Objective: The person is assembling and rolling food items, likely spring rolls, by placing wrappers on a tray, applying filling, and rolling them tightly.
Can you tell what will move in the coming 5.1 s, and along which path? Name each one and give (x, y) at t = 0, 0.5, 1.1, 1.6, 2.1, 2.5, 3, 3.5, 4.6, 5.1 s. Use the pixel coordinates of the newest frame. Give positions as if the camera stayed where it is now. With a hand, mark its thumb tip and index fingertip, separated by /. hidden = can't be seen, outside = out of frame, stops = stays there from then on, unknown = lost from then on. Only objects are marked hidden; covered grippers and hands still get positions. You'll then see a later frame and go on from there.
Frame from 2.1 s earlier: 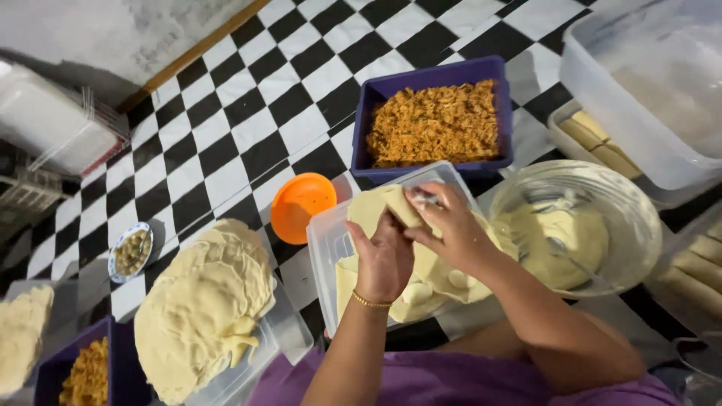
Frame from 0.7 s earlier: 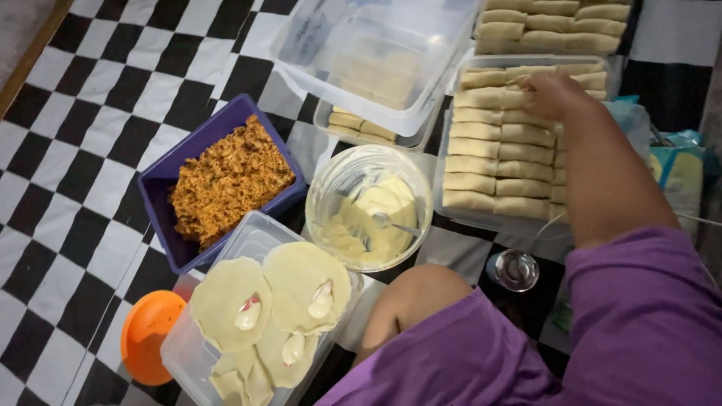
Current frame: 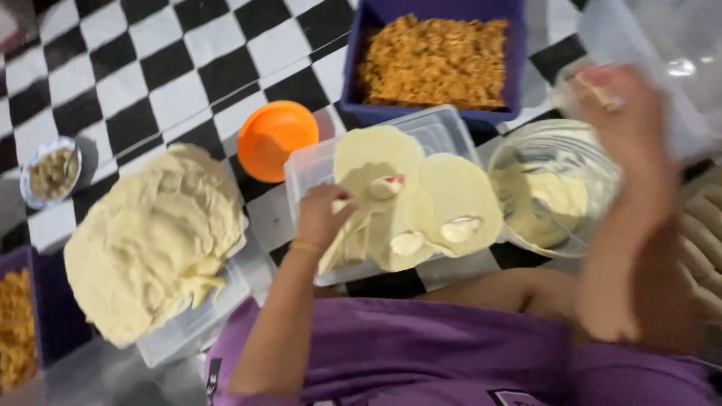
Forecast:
pale spring roll wrapper with filling: (378, 169) (386, 152) (383, 151) (382, 147) (391, 147) (382, 146) (378, 146) (380, 151) (381, 137) (388, 146)
left hand: (352, 211)/(348, 201) (381, 188)/(373, 189) (370, 175)/(362, 175) (356, 185)/(355, 187) (377, 179)/(377, 173) (361, 172)/(356, 163) (379, 178)/(376, 166) (384, 180)/(380, 164) (371, 151)/(368, 137) (374, 157)/(366, 141)
right hand: (586, 107)/(587, 86) (416, 189)/(423, 177) (393, 168)/(392, 163) (385, 179)/(380, 176) (427, 156)/(431, 155) (404, 155)/(405, 153) (396, 164)/(394, 160) (397, 180)/(403, 164) (391, 138)/(387, 128) (398, 144)/(398, 134)

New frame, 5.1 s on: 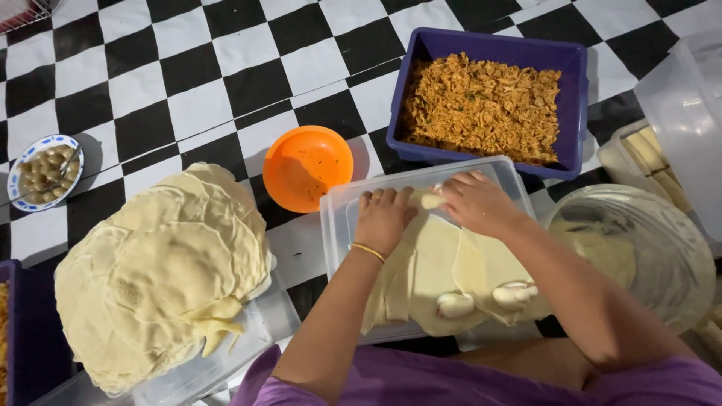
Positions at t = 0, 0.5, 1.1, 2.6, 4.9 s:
pale spring roll wrapper with filling: (425, 200) (425, 185) (447, 291) (437, 332) outside
left hand: (414, 213)/(407, 194) (416, 200)/(411, 182) (422, 289)/(444, 261) (404, 294)/(451, 290) (365, 286)/(364, 269)
right hand: (444, 205)/(445, 195) (440, 195)/(442, 183) (441, 375)/(442, 295) outside/(434, 321) outside

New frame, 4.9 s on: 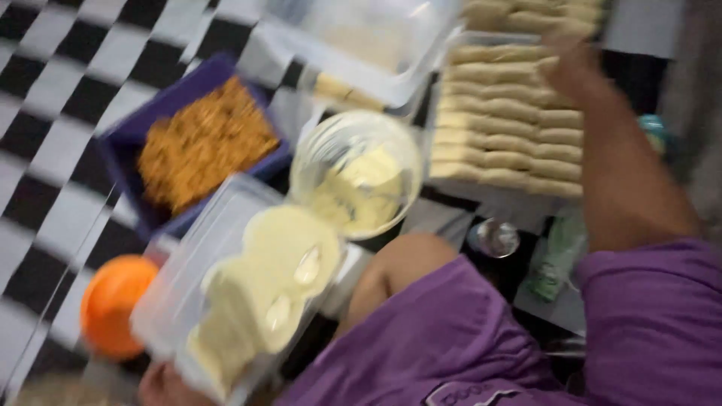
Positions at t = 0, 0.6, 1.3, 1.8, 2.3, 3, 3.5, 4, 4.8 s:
pale spring roll wrapper with filling: (293, 250) (261, 253) (252, 251) (249, 251) (252, 251) (252, 251) (261, 245) (255, 248) (248, 259)
left hand: (176, 368)/(174, 355) (304, 288)/(295, 287) (268, 272)/(263, 277) (271, 295)/(263, 293) (265, 281)/(265, 277) (290, 283)/(285, 281) (305, 264)/(301, 266) (300, 273)/(297, 271) (246, 293)/(237, 288)
right hand: (550, 69)/(549, 47) (325, 256)/(317, 243) (298, 260)/(290, 251) (284, 272)/(284, 270) (319, 234)/(312, 217) (305, 233)/(301, 226) (299, 216)/(307, 212) (291, 214)/(298, 214) (272, 242)/(272, 239)

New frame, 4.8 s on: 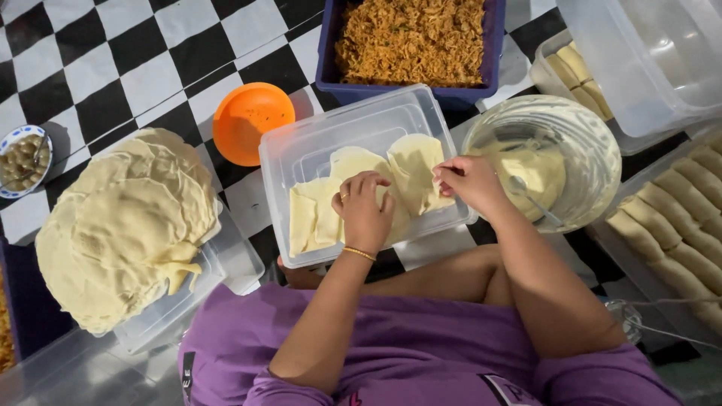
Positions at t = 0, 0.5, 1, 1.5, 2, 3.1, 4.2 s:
pale spring roll wrapper with filling: (419, 173) (415, 172) (415, 169) (414, 170) (418, 170) (415, 165) (418, 145)
left hand: (390, 198)/(388, 188) (399, 203)/(397, 196) (451, 227)/(440, 197) (455, 229)/(440, 199) (437, 220)/(421, 189) (412, 195)/(409, 185) (401, 146)/(400, 141)
right hand: (441, 174)/(438, 171) (427, 186)/(428, 176) (455, 174)/(440, 166) (436, 164)/(431, 164) (434, 167)/(440, 166) (436, 194)/(444, 184) (432, 136)/(437, 134)

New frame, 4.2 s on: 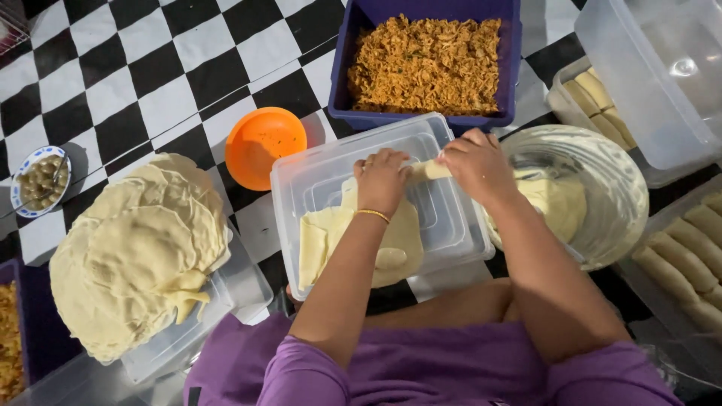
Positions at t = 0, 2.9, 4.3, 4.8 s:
folded spring roll wrapper: (320, 242) (320, 242) (360, 214) (358, 211)
left hand: (410, 171)/(409, 166) (307, 241)/(304, 234) (338, 255)/(340, 241) (341, 251)/(342, 236)

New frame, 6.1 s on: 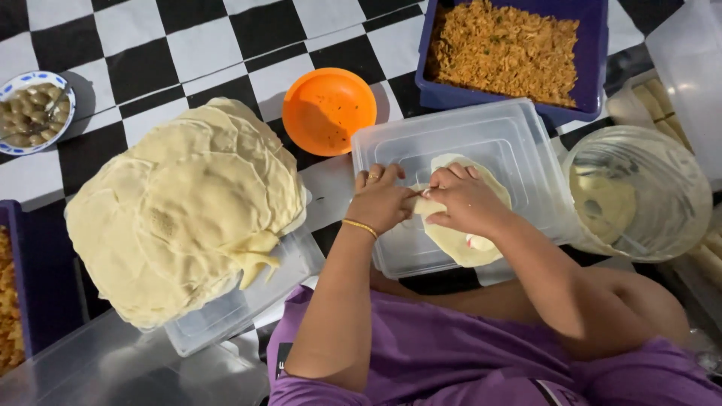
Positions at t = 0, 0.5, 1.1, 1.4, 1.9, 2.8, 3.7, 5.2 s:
folded spring roll wrapper: (419, 198) (421, 186) (434, 196) (431, 195) (484, 213) outside hidden hidden
pale spring roll wrapper with filling: (466, 211) (466, 211) (466, 211) (466, 211) (466, 211) (466, 211) (487, 254) (447, 238)
left hand: (410, 212)/(412, 199) (408, 182)/(405, 176) (428, 206)/(440, 183) (399, 182)/(443, 172) (404, 221)/(453, 190) (373, 226)/(371, 214) (437, 289)/(434, 269) (402, 258)/(400, 259)
right hand: (432, 220)/(436, 202) (436, 184)/(440, 178) (435, 175)/(437, 155) (416, 237)/(429, 177) (500, 210)/(488, 193) outside (513, 246)/(513, 235) (441, 261)/(431, 250)

